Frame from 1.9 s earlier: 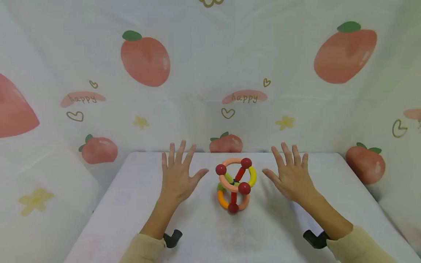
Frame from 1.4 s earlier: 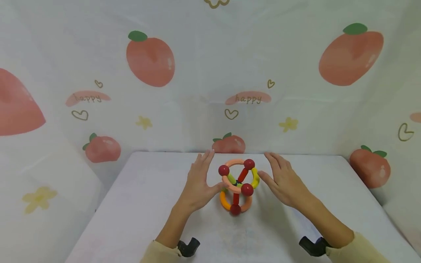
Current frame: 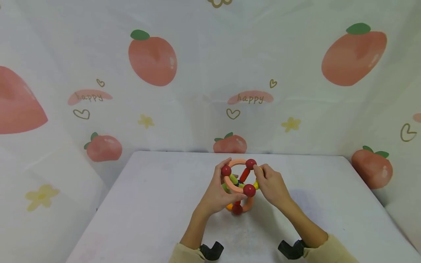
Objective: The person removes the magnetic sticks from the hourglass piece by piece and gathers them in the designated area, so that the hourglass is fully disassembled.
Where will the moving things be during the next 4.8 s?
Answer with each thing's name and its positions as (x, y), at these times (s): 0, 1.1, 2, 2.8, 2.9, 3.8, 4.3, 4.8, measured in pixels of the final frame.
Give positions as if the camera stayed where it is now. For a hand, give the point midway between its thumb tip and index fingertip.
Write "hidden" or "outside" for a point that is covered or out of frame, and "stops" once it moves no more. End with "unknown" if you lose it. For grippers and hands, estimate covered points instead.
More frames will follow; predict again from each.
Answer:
yellow curved magnetic stick: (257, 183) (288, 172) hidden (327, 200) stops
red magnetic ball: (251, 164) (251, 164) (251, 164) (250, 165) (251, 165) (261, 158) (266, 160) (266, 162)
right hand: (254, 172) (283, 175) (314, 189) (243, 167) (243, 167) (252, 158) (263, 161) (263, 161)

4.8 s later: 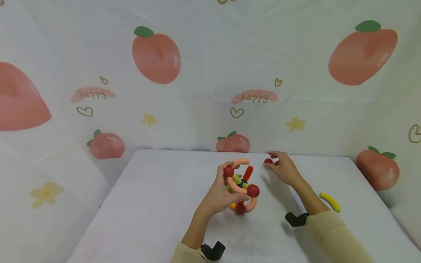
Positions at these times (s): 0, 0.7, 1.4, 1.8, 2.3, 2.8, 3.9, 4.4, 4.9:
red magnetic ball: (253, 191) (253, 192) (260, 181) (294, 175) (286, 167) (282, 164) stops
pink curved magnetic stick: (241, 161) (241, 161) (241, 161) (241, 161) (241, 161) (241, 161) (241, 162) (262, 156) (332, 181)
left hand: (240, 179) (238, 178) (236, 175) (235, 174) (235, 174) (235, 174) (230, 170) stops
right hand: (266, 161) (248, 196) (253, 183) (292, 175) (284, 167) (279, 162) (244, 165) (266, 159) (338, 183)

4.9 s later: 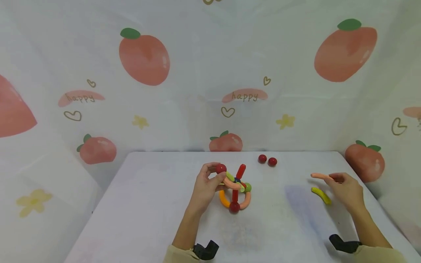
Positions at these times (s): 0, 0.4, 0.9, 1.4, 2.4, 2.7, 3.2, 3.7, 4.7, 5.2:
pink curved magnetic stick: (322, 176) (329, 188) stops
pink curved magnetic stick: (231, 185) (231, 185) (231, 185) (235, 182) (303, 186) (318, 199) (320, 203) (321, 206) stops
red magnetic ball: (221, 169) (221, 169) (222, 169) (221, 169) (222, 168) (222, 168) (223, 167) (225, 167) (259, 144) (283, 160)
left hand: (221, 169) (221, 169) (222, 169) (222, 169) (222, 167) (222, 167) (222, 166) (228, 172) (236, 179) (235, 179)
right hand: (328, 177) (334, 188) (265, 183) (236, 184) (305, 188) (321, 202) (311, 202) (246, 171) (258, 145) (283, 160)

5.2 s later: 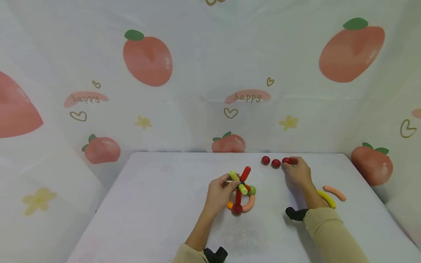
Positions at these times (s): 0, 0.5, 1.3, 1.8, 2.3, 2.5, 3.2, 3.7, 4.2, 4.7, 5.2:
short lime-green magnetic stick: (234, 177) (234, 176) (230, 174) (190, 180) (170, 186) stops
short lime-green magnetic stick: (243, 189) (243, 189) (243, 189) (243, 189) (243, 189) (243, 189) (243, 189) (241, 188) (203, 176) (174, 176) (172, 178)
left hand: (238, 180) (235, 176) (227, 172) (187, 181) (165, 189) (165, 190) (233, 189) (241, 186) (196, 172) (164, 175) (178, 172)
right hand: (287, 161) (277, 164) (238, 187) stops

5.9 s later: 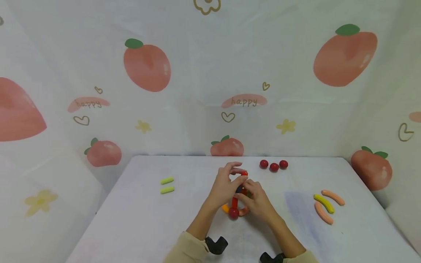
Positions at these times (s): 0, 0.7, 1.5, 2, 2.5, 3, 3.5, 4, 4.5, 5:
short red magnetic stick: (243, 175) (197, 170) (154, 189) stops
dark blue magnetic ball: (239, 188) (239, 188) (239, 188) (239, 188) (239, 188) (237, 188) (248, 180) (281, 171) stops
left hand: (243, 171) (193, 168) (148, 190) (182, 182) (227, 188) stops
right hand: (233, 192) (232, 191) (232, 191) (232, 189) (231, 190) (232, 192) (244, 183) (281, 171) (281, 172) (244, 194)

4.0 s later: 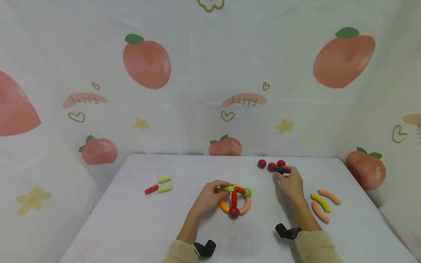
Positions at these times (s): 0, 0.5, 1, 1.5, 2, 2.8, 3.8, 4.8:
short lime-green magnetic stick: (228, 188) (228, 188) (226, 187) (224, 182) (198, 173) hidden (180, 179) (180, 179)
short red magnetic stick: (234, 199) (234, 199) (234, 199) (234, 199) (234, 199) (234, 199) (235, 201) (183, 188)
left hand: (228, 191) (228, 191) (227, 189) (224, 184) (198, 175) (194, 180) (237, 208) (180, 189)
right hand: (279, 171) (279, 171) (242, 193) stops

